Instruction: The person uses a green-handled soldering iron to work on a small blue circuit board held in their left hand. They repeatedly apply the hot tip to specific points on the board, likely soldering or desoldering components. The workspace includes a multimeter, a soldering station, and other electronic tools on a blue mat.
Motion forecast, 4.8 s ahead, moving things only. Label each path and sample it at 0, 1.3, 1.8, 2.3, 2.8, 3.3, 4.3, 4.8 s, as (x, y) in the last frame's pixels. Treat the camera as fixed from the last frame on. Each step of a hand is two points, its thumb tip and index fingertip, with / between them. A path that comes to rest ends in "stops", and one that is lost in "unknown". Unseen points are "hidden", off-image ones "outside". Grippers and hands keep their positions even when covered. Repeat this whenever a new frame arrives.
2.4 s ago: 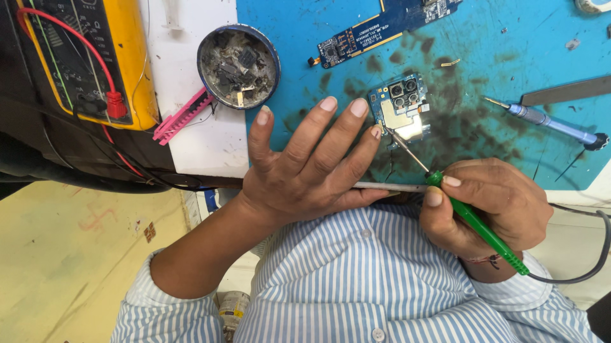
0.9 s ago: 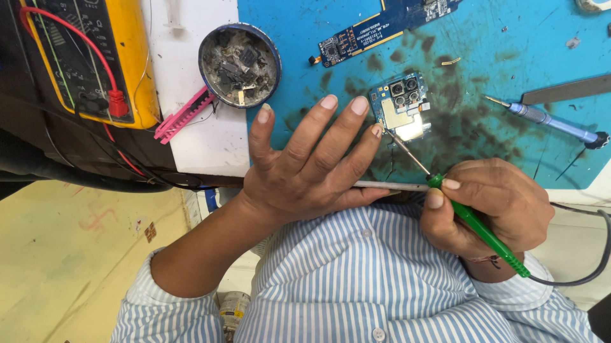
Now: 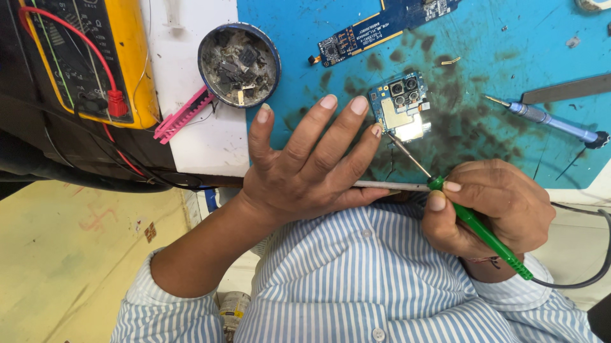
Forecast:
green-handled soldering iron: (460, 210) outside (597, 153) (523, 197) (462, 205) (460, 203) (454, 203) (450, 204)
right hand: (436, 182)/(453, 182) outside (581, 139)/(600, 137) (512, 176)/(531, 169) (436, 179)/(459, 176) (435, 178)/(459, 177) (431, 178)/(453, 175) (428, 178)/(447, 178)

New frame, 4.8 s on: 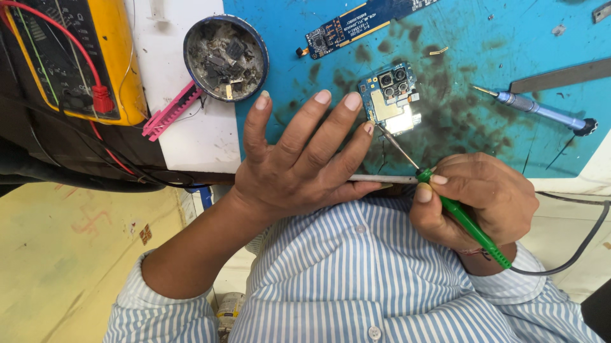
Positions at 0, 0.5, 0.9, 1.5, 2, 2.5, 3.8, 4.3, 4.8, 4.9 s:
green-handled soldering iron: (446, 200) (459, 197) (443, 205) stops
right hand: (423, 174)/(443, 173) (438, 180)/(460, 172) (422, 181)/(439, 181) (418, 179)/(432, 179) stops

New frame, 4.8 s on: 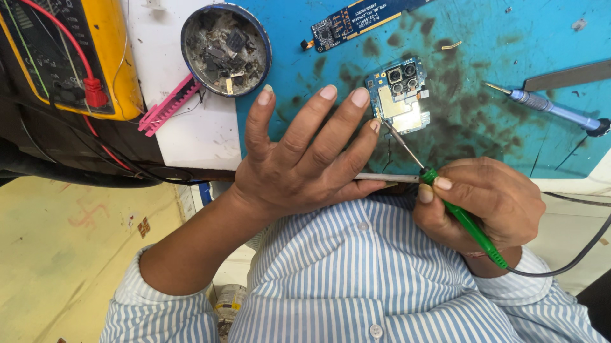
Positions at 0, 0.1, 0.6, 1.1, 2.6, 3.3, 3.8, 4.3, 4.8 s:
green-handled soldering iron: (448, 202) (447, 202) (447, 202) (446, 202) (447, 202) (447, 203) (448, 202) (469, 203) (490, 235)
right hand: (423, 178)/(441, 177) (425, 178)/(441, 177) (423, 178)/(439, 177) (422, 177)/(439, 178) (423, 177)/(439, 175) (423, 177)/(440, 175) (423, 176)/(440, 177) (452, 184)/(474, 174) (485, 211)/(500, 211)

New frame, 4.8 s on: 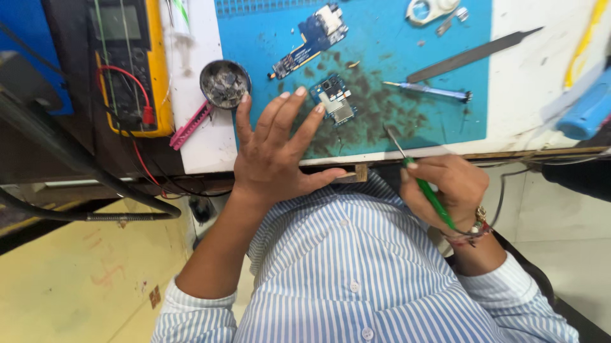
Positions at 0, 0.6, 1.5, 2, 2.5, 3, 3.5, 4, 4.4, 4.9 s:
green-handled soldering iron: (422, 183) (441, 113) (433, 152) (432, 157) (456, 136) (468, 136) (429, 153) (464, 134) (466, 131) (473, 132)
blue precision screwdriver: (429, 91) (396, 68) (457, 16) stops
flat metal file: (472, 56) (472, 56) (443, 72) (445, 81) (447, 70) (446, 70) (456, 67) stops
left hand: (345, 166)/(318, 108) (381, 157)/(382, 146) (389, 131)/(387, 97) (385, 135)/(389, 101) (386, 130)/(390, 96) (385, 130)/(391, 95) (387, 131)/(393, 96) (389, 131)/(396, 96) stops
right hand: (416, 167)/(423, 163) (429, 86)/(427, 74) (430, 140)/(438, 134) (433, 142)/(441, 138) (454, 125)/(463, 120) (452, 124)/(454, 128) (437, 144)/(432, 133) (443, 137)/(441, 125) (462, 120)/(469, 116) (455, 120)/(454, 125)

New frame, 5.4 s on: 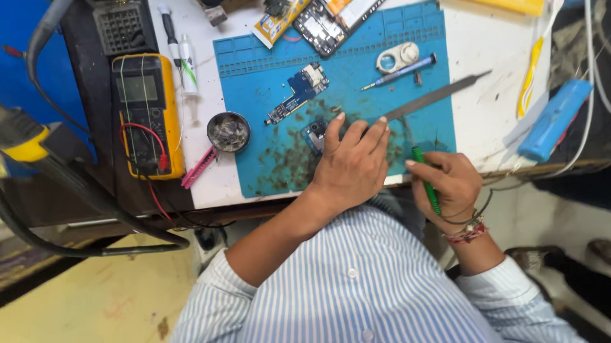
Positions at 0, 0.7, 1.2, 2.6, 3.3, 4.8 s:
green-handled soldering iron: (423, 173) (446, 157) (447, 162) (438, 165) (441, 159) (453, 157)
left hand: (381, 160)/(382, 130) (381, 161)/(382, 130) (382, 160)/(382, 130) (380, 159)/(379, 128) (381, 160)/(379, 131) (306, 161)/(301, 145)
right hand: (431, 163)/(425, 157) (445, 147)/(451, 140) (447, 144)/(449, 161) (444, 147)/(443, 156) (424, 155)/(429, 154) (456, 147)/(455, 139)

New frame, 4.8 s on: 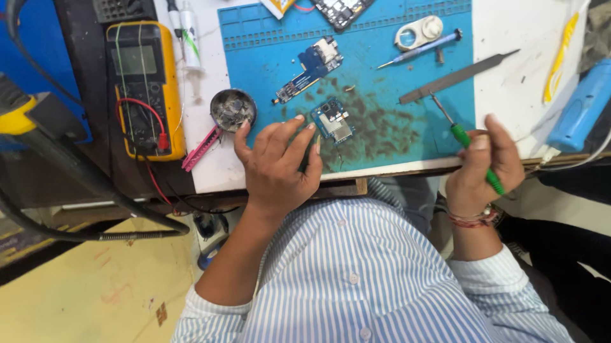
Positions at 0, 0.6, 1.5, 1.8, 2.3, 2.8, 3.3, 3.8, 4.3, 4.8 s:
green-handled soldering iron: (470, 148) (451, 151) (415, 171) (392, 169) (384, 169) (379, 168) (379, 166) (382, 168) (376, 172) (375, 172)
left hand: (314, 145)/(310, 127) (317, 143)/(313, 126) (317, 148)/(313, 131) (327, 158)/(318, 138) (345, 177)/(323, 134) (340, 173)/(322, 134) stops
right hand: (475, 138)/(474, 129) (447, 138)/(451, 140) (410, 164)/(411, 156) (379, 161)/(387, 153) (369, 161)/(375, 154) (363, 159)/(372, 155) (363, 159)/(370, 152) (367, 163)/(375, 155) (362, 164)/(369, 159) (360, 165)/(367, 160)

